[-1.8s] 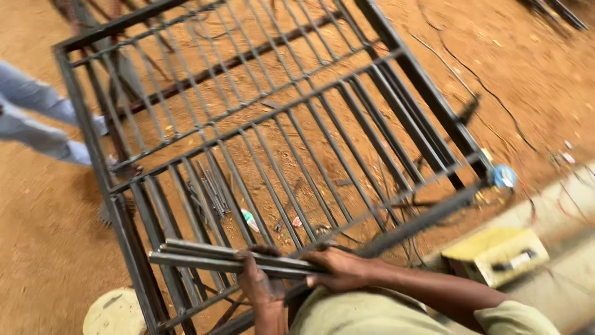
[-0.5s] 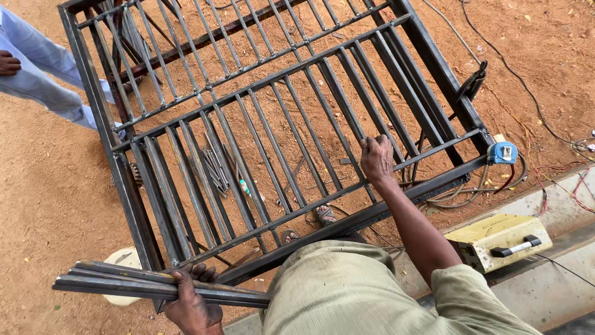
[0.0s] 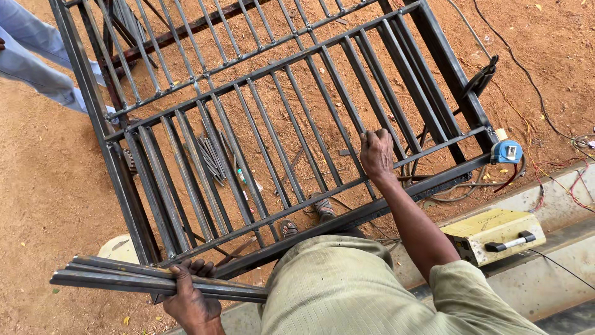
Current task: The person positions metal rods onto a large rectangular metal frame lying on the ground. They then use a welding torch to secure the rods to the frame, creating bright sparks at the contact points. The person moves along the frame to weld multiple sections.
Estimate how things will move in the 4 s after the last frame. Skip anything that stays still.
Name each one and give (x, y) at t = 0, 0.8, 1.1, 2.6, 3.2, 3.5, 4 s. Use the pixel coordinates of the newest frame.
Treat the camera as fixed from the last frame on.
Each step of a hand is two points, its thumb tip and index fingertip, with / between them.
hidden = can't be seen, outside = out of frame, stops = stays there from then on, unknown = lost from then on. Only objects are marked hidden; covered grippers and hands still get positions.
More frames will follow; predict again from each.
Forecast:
bundle of square metal rods: (160, 281) (151, 275) (156, 271) (182, 259) stops
left hand: (174, 264)/(188, 264) (172, 259)/(183, 260) (183, 258)/(182, 258) (210, 247)/(213, 240) stops
right hand: (361, 136)/(366, 137) (364, 145)/(370, 137) (357, 150)/(373, 132) (346, 142)/(350, 148) (346, 140)/(350, 144) (349, 143)/(352, 144) (350, 142)/(351, 144)

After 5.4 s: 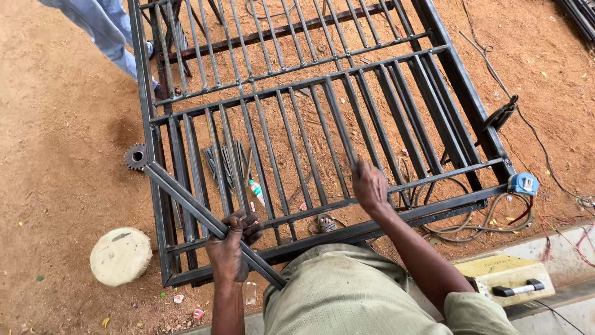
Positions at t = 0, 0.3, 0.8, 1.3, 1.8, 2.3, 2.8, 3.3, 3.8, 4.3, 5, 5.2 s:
bundle of square metal rods: (214, 225) (218, 223) (216, 224) (217, 225) (221, 225) (222, 222) (235, 204) (219, 221) (220, 229) (222, 230) (220, 227) (218, 223)
square metal rod: hidden hidden hidden hidden hidden hidden hidden (326, 147) (336, 153) (336, 152) (337, 147) (346, 147)
left hand: (237, 219)/(241, 213) (243, 217)/(245, 212) (239, 219)/(242, 214) (242, 221)/(243, 217) (243, 218)/(248, 215) (243, 217)/(248, 212) (253, 209)/(252, 194) (239, 218)/(235, 201) (236, 225)/(235, 211) (238, 225)/(237, 211) (240, 227)/(238, 218) (240, 223)/(237, 212)
right hand: (353, 165)/(358, 174) (350, 162)/(355, 170) (350, 163)/(355, 169) (348, 163)/(354, 168) (351, 166)/(356, 171) (352, 167)/(356, 168) (268, 262)/(262, 243) (332, 186)/(335, 186) (341, 177)/(343, 182) stops

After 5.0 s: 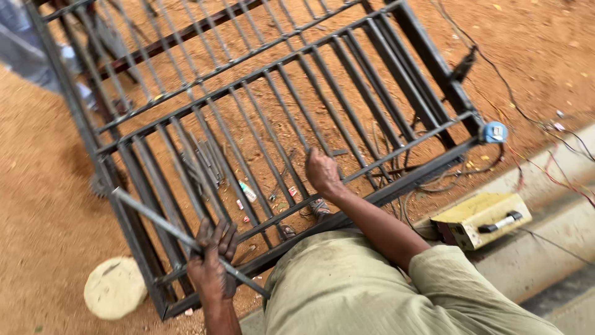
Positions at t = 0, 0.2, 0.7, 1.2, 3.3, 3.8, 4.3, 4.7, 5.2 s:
bundle of square metal rods: (191, 243) (191, 239) (204, 225) (183, 192) hidden (250, 57) stops
square metal rod: (296, 128) (305, 126) (308, 121) (305, 132) hidden hidden hidden hidden hidden
square metal rod: (224, 164) (224, 164) (224, 164) (224, 164) (224, 164) (224, 164) (224, 164) (228, 170) (233, 178)
left hand: (212, 237)/(209, 227) (211, 234)/(207, 221) (222, 225)/(222, 214) (225, 206)/(226, 188) (323, 270)/(319, 274) (295, 247)/(291, 250) (271, 177)/(269, 185) (249, 160)/(246, 168) (238, 173)/(231, 184)
right hand: (310, 155)/(313, 160) (311, 156)/(312, 159) (308, 157)/(316, 147) (261, 255)/(255, 252) unknown

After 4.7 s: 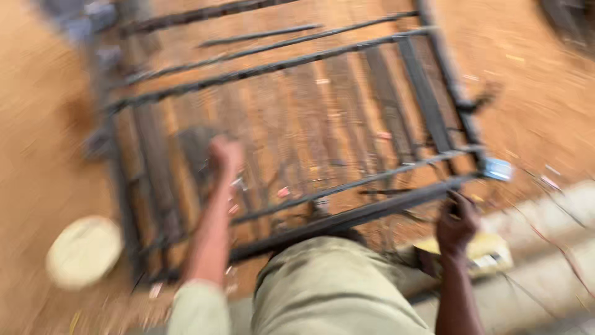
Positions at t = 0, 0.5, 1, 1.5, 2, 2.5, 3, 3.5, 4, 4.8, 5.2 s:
square metal rod: (244, 139) (232, 151) (220, 162) (218, 166) (235, 165) (233, 157) (238, 157) (226, 150) (219, 143) (217, 138) (219, 143)
welding electrode holder: (482, 99) (482, 99) hidden hidden hidden (577, 255) (391, 147) outside outside outside outside
left hand: (239, 140)/(234, 147) (224, 149)/(214, 159) (213, 138)/(211, 141) (216, 138)/(211, 141) (228, 133)/(226, 137) (231, 122)/(226, 128) (235, 121)/(231, 128) (226, 120)/(220, 123) stops
right hand: (451, 199)/(452, 193) (472, 164)/(507, 161) (461, 137)/(464, 146) (463, 143)/(466, 150) (485, 154)/(487, 157) outside (516, 213)/(524, 203) (364, 120)/(374, 103) (288, 138)/(305, 101) (299, 150)/(321, 102) (268, 132)/(282, 80)

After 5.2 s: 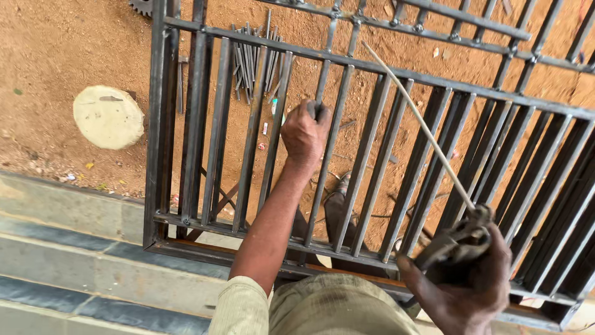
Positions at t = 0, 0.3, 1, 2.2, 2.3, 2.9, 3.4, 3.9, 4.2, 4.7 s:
welding electrode holder: (457, 245) (407, 221) (399, 212) (396, 211) (396, 210) (396, 213) (395, 212) (391, 214) (393, 214) (403, 225)
right hand: (404, 261)/(477, 224) (372, 239)/(433, 196) (367, 232)/(420, 189) (363, 231)/(409, 186) (365, 230)/(410, 185) (364, 232)/(411, 187) (364, 234)/(410, 187) (362, 231)/(405, 187) (362, 232)/(405, 187) (370, 228)/(415, 194)

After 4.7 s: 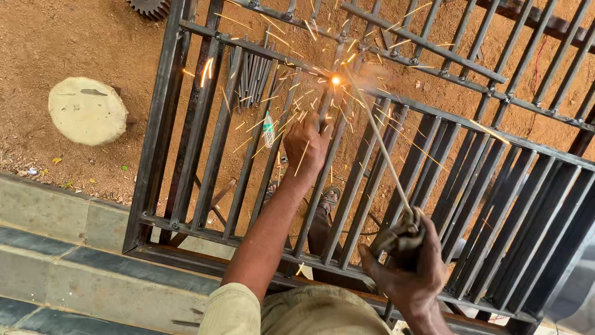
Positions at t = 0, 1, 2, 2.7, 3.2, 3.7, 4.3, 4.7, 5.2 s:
square metal rod: (308, 162) (305, 147) (300, 132) (327, 149) (327, 141) (325, 140) (309, 130) (323, 117) (336, 129)
welding electrode holder: (402, 238) (433, 293) outside outside outside outside outside outside outside
left hand: (324, 123)/(313, 118) (305, 174)/(295, 160) (286, 147)/(287, 145) (316, 158)/(314, 161) (314, 160)/(314, 161) (306, 167)/(308, 165) (286, 156)/(292, 163) (291, 157)/(300, 167) (310, 164)/(324, 168)
right hand: (368, 240)/(415, 209) (394, 295)/(453, 277) outside outside outside outside outside outside outside

